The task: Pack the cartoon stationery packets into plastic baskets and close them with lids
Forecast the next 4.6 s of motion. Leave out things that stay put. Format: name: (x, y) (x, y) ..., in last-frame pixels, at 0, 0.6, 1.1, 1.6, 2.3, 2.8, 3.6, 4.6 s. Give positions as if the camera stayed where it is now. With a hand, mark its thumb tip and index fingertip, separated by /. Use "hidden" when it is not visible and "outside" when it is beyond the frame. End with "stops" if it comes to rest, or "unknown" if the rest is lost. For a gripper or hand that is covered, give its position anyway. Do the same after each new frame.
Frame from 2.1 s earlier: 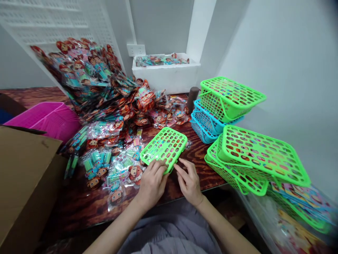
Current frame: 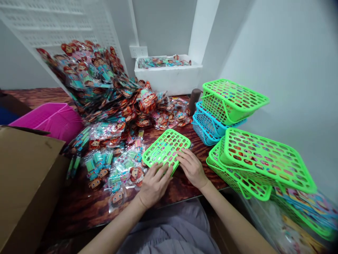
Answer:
left hand: (168, 177)/(173, 168) (168, 178)/(178, 169) (158, 165)/(164, 162) (170, 162)/(174, 161) (165, 168)/(171, 163) (166, 169)/(170, 167) (166, 166)/(172, 162) (152, 163)/(159, 155)
right hand: (182, 163)/(174, 159) (189, 140)/(185, 142) (188, 150)/(185, 148) (186, 152)/(184, 144) (184, 158)/(186, 155) (184, 163)/(187, 159) (183, 146)/(184, 139) (174, 165)/(162, 158)

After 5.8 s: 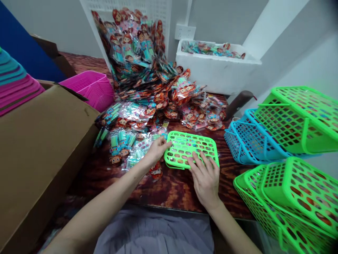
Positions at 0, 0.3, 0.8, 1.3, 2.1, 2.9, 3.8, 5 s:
green plastic basket with lid: (191, 150) (193, 152) (201, 160) (198, 161) (198, 161) (199, 161) (198, 160) (194, 159)
left hand: (174, 142)/(167, 145) (182, 156)/(173, 158) (181, 145)/(177, 149) (192, 146)/(184, 148) (190, 146)/(181, 147) (190, 146)/(182, 146) (202, 162)/(205, 148) (186, 134)/(182, 139)
right hand: (192, 169)/(187, 158) (206, 166)/(202, 154) (221, 161)/(223, 154) (220, 160)/(218, 152) (220, 153)/(217, 150) (218, 139)/(213, 138) (216, 167)/(208, 162) (216, 139)/(213, 142)

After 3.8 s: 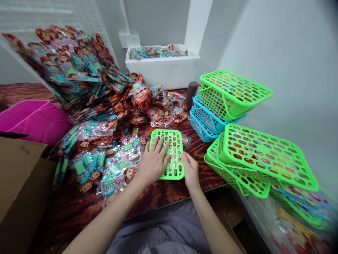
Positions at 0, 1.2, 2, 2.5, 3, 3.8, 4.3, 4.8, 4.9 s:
green plastic basket with lid: (167, 154) (165, 155) (166, 157) (164, 156) (161, 158) (163, 152) (163, 153) (154, 152) (156, 157)
left hand: (170, 154)/(170, 141) (151, 135)/(150, 140) (165, 127)/(162, 133) (148, 141)/(148, 142) (145, 153)/(140, 162) (153, 175)/(163, 164) (145, 163)/(142, 154) (136, 152)/(136, 154) (136, 157)/(137, 158)
right hand: (183, 154)/(177, 152) (177, 130)/(177, 134) (166, 128)/(171, 133) (177, 153)/(174, 146) (165, 184)/(163, 179) (177, 165)/(169, 163) (184, 157)/(184, 149) (180, 147)/(178, 147) (180, 152)/(181, 150)

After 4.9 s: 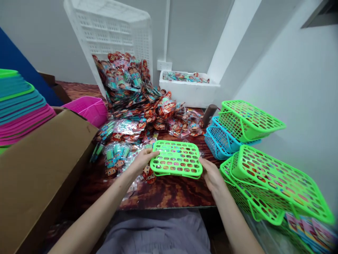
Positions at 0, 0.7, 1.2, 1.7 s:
green plastic basket with lid: (176, 158) (179, 164) (177, 173) (176, 182)
left hand: (162, 153)/(159, 156) (160, 160)/(158, 163) (161, 164)/(163, 157) (162, 195)/(160, 179)
right hand: (198, 157)/(197, 158) (199, 161)/(200, 159) (194, 171)/(196, 159) (194, 188)/(194, 175)

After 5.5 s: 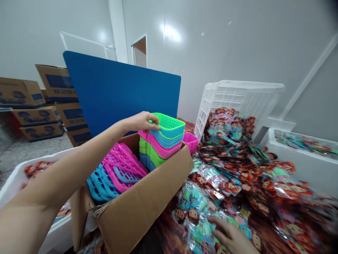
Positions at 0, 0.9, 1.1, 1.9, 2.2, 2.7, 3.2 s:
empty green plastic basket: (167, 125) (168, 122) (168, 123) (165, 114) (164, 87) (156, 81) (145, 74)
empty blue plastic basket: (167, 134) (167, 134) (167, 134) (167, 134) (158, 123) stops
left hand: (160, 130)/(159, 128) (157, 123)/(159, 125) (151, 120)/(157, 123) (151, 103)/(154, 104) (146, 89)/(147, 89) (135, 84)/(137, 81) (123, 81)/(122, 80)

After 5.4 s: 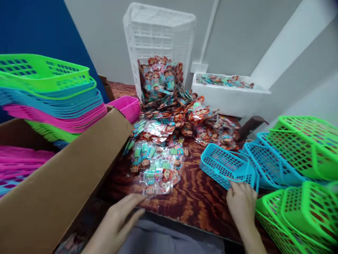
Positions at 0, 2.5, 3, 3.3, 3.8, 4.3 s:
empty blue plastic basket: (228, 168) (226, 174) (221, 163) stops
bunch of cartoon stationery packets: (142, 157) (144, 154) (146, 156) (155, 162) (162, 178) (167, 193)
left hand: (143, 207)/(148, 197) (138, 158)/(134, 151) (136, 159)/(134, 157) (153, 167)/(152, 167) (153, 181)/(151, 159) (160, 203)/(159, 176)
right hand: (231, 187)/(225, 182) (234, 192)/(223, 184) (148, 150)/(152, 150) (151, 156)/(153, 154) (168, 176)/(159, 169) (179, 191)/(170, 183)

